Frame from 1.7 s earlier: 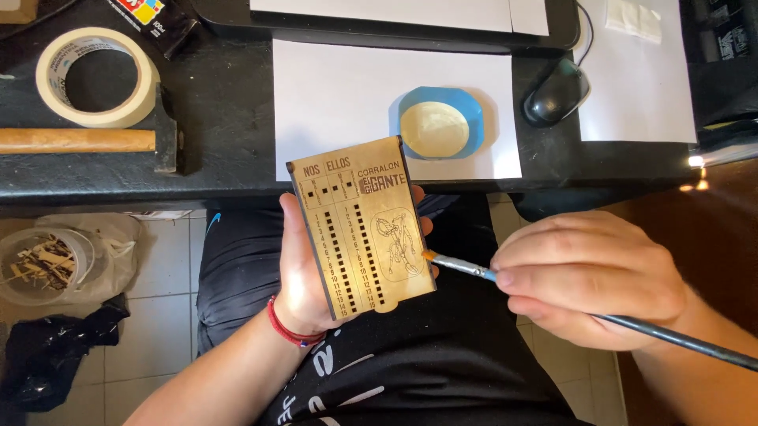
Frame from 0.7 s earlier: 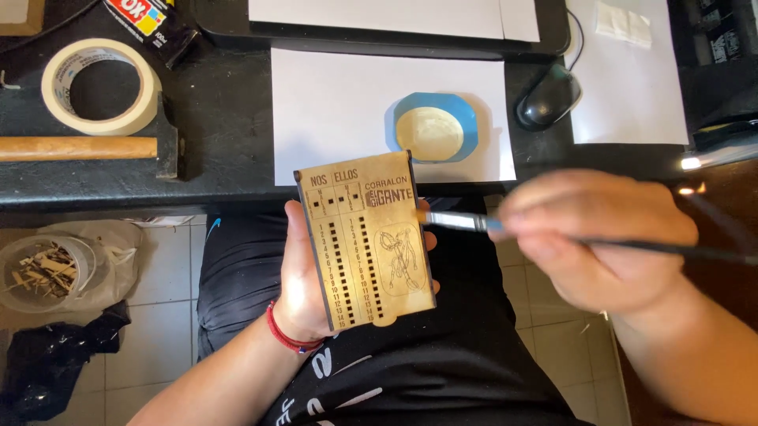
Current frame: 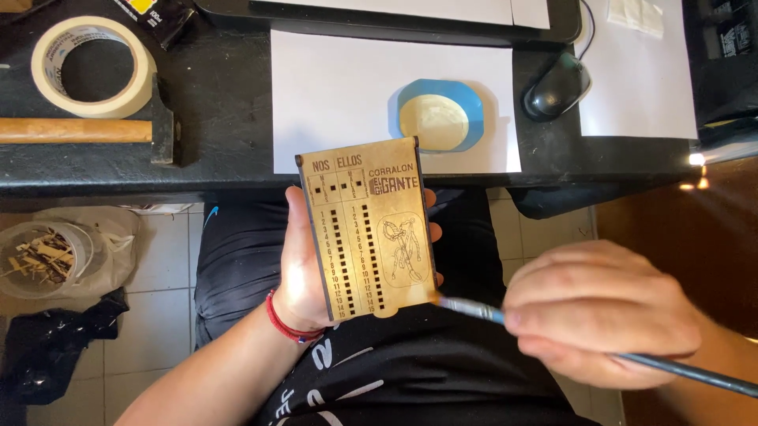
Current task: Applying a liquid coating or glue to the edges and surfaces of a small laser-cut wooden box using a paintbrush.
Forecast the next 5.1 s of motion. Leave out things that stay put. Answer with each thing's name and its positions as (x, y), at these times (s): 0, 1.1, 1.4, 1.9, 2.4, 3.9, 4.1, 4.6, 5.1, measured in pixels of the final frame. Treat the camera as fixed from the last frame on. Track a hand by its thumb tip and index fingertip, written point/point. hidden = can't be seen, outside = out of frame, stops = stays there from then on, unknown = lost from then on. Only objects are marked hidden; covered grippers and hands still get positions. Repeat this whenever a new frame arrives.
engraved wooden box: (367, 228) (372, 225) (376, 229) (376, 226) (373, 224) (388, 242) stops
paintbrush with dark handle: (604, 349) (550, 390) (544, 396) (552, 357) (568, 359) (541, 384) (556, 316) (568, 290) (575, 304)
left hand: (290, 193)/(412, 179) (287, 203)/(412, 172) (289, 210)/(413, 174) (290, 207)/(413, 172) (291, 202)/(415, 172) (314, 198)/(426, 201) (316, 201)/(429, 201) (320, 203)/(423, 203) (315, 196)/(429, 203)
right hand: (514, 342)/(508, 322) (486, 370)/(481, 347) (483, 371)/(475, 355) (485, 349)/(480, 333) (501, 354)/(495, 332) (452, 340)/(453, 323) (461, 274)/(469, 268) (457, 246)/(452, 248) (478, 275)/(476, 272)

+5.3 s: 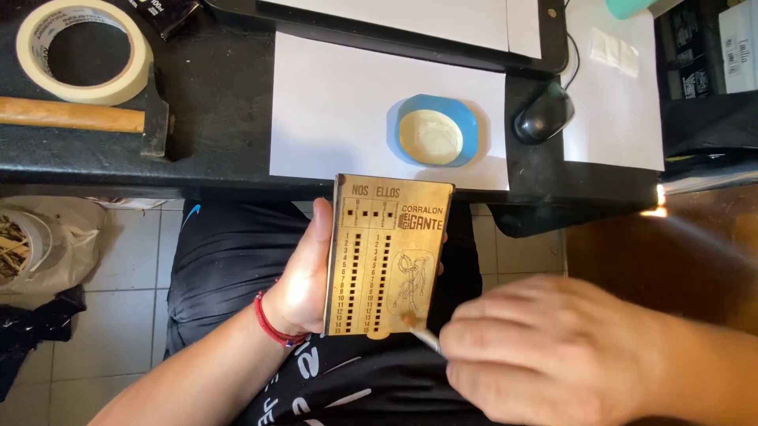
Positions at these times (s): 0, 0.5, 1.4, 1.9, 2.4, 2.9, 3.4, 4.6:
engraved wooden box: (386, 257) (390, 256) (395, 254) (399, 250) (400, 250) (398, 264) (401, 270) (413, 283)
paintbrush with dark handle: (521, 402) (574, 363) (555, 360) (522, 341) (548, 322) (529, 349) (511, 373) (651, 291)
left hand: (318, 205)/(436, 227) (321, 200)/(439, 217) (324, 202)/(431, 221) (329, 203)/(432, 213) (333, 203)/(434, 214) (337, 212)/(437, 225) (342, 219)/(446, 234) (357, 232)/(452, 235)
right hand: (464, 379)/(462, 351) (515, 349)/(521, 343) (493, 343)/(479, 326) (442, 313)/(435, 303) (456, 291)/(448, 283) (434, 316)/(438, 303) (448, 335)/(442, 319) (537, 287)/(539, 266)

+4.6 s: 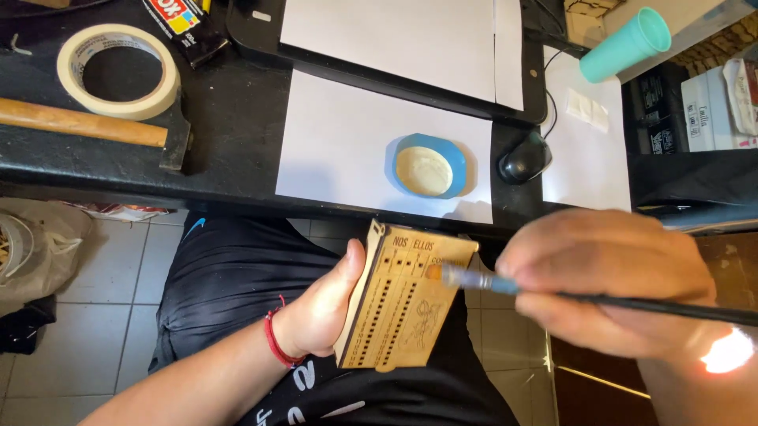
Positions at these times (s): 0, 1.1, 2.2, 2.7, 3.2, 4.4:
paintbrush with dark handle: (604, 299) (443, 399) (513, 389) (515, 354) (555, 340) (604, 290)
right hand: (512, 295)/(515, 278) (423, 407)/(433, 368) (456, 369)/(499, 355) (435, 314)/(453, 303) (446, 286)/(464, 287) (555, 268)/(558, 249)

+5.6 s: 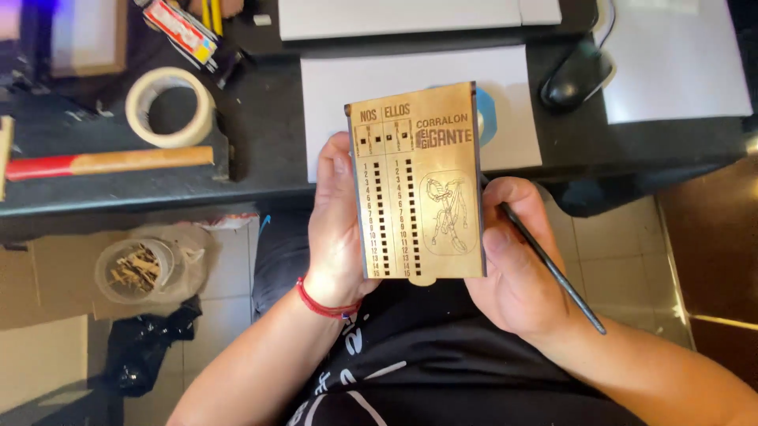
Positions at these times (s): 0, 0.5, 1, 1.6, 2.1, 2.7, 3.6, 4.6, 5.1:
engraved wooden box: (417, 183) (438, 163) (410, 174) (377, 164) (390, 144) (394, 147) (399, 147) (404, 155) (408, 160)
paintbrush with dark handle: (533, 246) (545, 240) (514, 241) (627, 127) (544, 113) (583, 77) (564, 237) (580, 204) (584, 207)
left hand: (338, 162)/(363, 144) (435, 289)/(369, 142) (418, 269)/(382, 144) (353, 237)/(375, 163) (371, 215)/(380, 149) (374, 218)/(382, 152) (378, 218)/(392, 151) (381, 226)/(390, 149) (386, 231)/(392, 151)
right hand: (492, 234)/(486, 206) (492, 242)/(507, 202) (458, 256)/(471, 204) (564, 112)/(545, 98) (495, 114)/(487, 108) (554, 73)/(542, 87) (466, 199)/(470, 191) (467, 197)/(463, 190) (474, 198)/(465, 188)

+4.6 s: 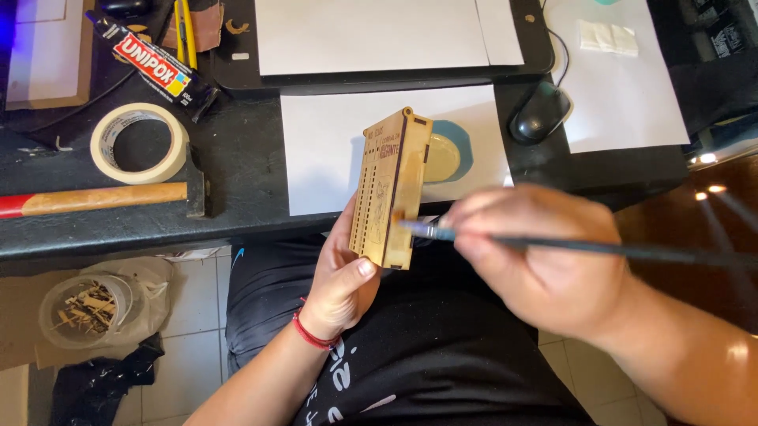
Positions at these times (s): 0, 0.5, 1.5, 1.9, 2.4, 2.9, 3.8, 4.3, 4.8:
engraved wooden box: (391, 189) (395, 194) (369, 182) (375, 182) (387, 183) (383, 183) stops
paintbrush with dark handle: (574, 245) (579, 248) (506, 160) (556, 116) (551, 114) (542, 175) (564, 220) (558, 222) (534, 226)
left hand: (372, 264)/(374, 182) (377, 269)/(376, 184) (357, 256)/(354, 183) (362, 256)/(359, 185) (373, 255)/(373, 185) stops
right hand: (464, 238)/(459, 230) (472, 240)/(461, 229) (466, 157)/(461, 160) (535, 107)/(526, 118) (540, 102)/(518, 113) (496, 171)/(486, 172) (495, 223)/(478, 220) (498, 225)/(484, 226) (471, 228)/(459, 235)

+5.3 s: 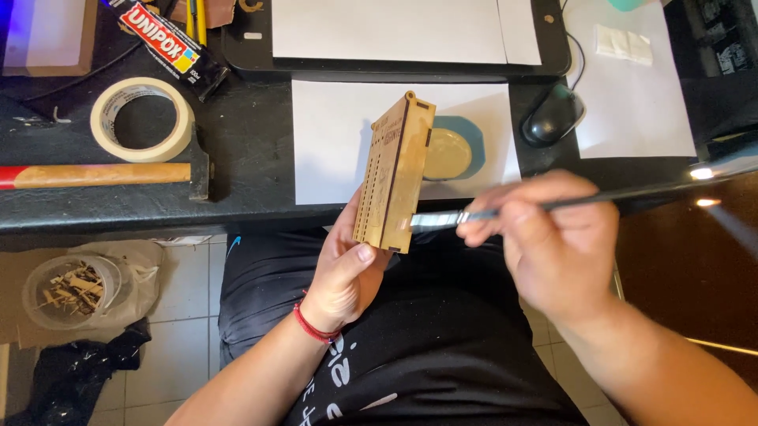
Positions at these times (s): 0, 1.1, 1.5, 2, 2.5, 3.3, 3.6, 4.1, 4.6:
engraved wooden box: (394, 173) (400, 181) (401, 180) (403, 185) stops
paintbrush with dark handle: (578, 199) (608, 208) (620, 230) (627, 196) (613, 189) (593, 219) (582, 284) (599, 249) (632, 186)
left hand: (373, 249)/(385, 176) (376, 258)/(387, 181) (376, 257)/(390, 181) (379, 263)/(390, 182) stops
right hand: (512, 200)/(495, 198) (520, 182)/(519, 169) (534, 203)/(528, 192) (531, 167)/(520, 165) (531, 186)/(516, 177) (528, 216)/(516, 208) (513, 278)/(499, 269) (544, 247)/(525, 236) (588, 201)/(582, 179)

